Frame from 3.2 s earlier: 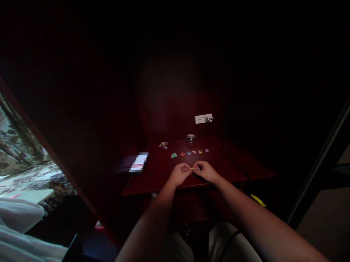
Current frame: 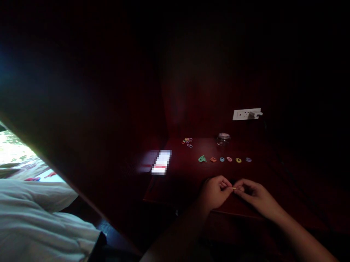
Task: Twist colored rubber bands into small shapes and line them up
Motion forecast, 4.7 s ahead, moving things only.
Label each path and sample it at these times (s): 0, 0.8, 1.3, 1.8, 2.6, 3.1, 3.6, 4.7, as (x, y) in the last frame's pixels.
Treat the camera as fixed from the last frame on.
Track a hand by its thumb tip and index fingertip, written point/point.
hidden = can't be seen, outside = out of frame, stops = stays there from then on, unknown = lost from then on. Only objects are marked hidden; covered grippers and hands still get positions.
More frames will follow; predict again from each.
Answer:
yellow rubber band: (234, 188) (232, 187) (230, 183) (232, 185) (232, 171) stops
left hand: (232, 189)/(232, 188) (229, 186)/(229, 186) (228, 184)/(226, 183) (229, 182)/(227, 182) (231, 170)/(231, 172) stops
right hand: (235, 191)/(234, 191) (237, 188)/(236, 190) (235, 190)/(230, 183) (235, 186)/(230, 184) (234, 171)/(231, 172) stops

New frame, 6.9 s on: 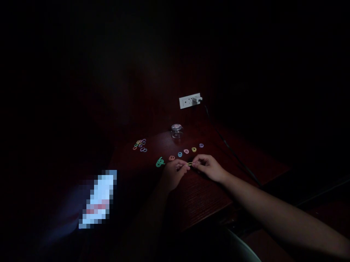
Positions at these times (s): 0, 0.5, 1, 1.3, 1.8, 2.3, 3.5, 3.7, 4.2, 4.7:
yellow rubber band: (190, 164) (190, 166) (189, 164) (189, 165) (196, 145) (193, 149) stops
purple rubber band: (143, 149) (143, 149) (143, 149) (143, 149) (143, 149) (143, 149) hidden hidden (142, 153) (150, 158)
left hand: (187, 167)/(187, 166) (189, 168)/(190, 167) (189, 167)/(190, 165) (189, 165)/(189, 165) (185, 164)/(184, 164) (184, 165)/(183, 165) (148, 155)/(146, 152) (145, 157)/(147, 154) (144, 157)/(145, 150) (150, 159)/(147, 156)
right hand: (193, 165)/(193, 167) (193, 166)/(192, 166) (192, 166)/(192, 167) (191, 166)/(191, 167) (199, 146)/(199, 147) (197, 149)/(196, 149) (191, 173)/(199, 174) (191, 173)/(199, 174) (190, 172)/(196, 173) (189, 168)/(194, 170)

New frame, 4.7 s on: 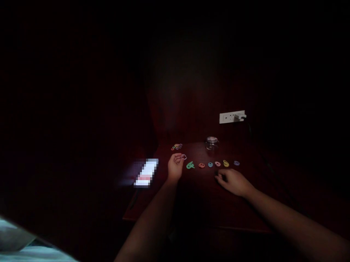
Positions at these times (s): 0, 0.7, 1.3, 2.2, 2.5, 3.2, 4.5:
purple rubber band: (184, 157) (212, 175) (215, 179) stops
left hand: (184, 158)/(181, 155) (213, 179)/(211, 176) (211, 181)/(212, 181) (218, 184)/(215, 179) (215, 180)/(212, 179) (212, 180)/(211, 178) (216, 181)/(215, 179)
right hand: (217, 177)/(223, 182) (215, 178)/(216, 181) (217, 177)/(219, 177) (216, 180)/(216, 180) (216, 178)/(217, 176) (216, 180)/(214, 180) (216, 180)/(218, 182)

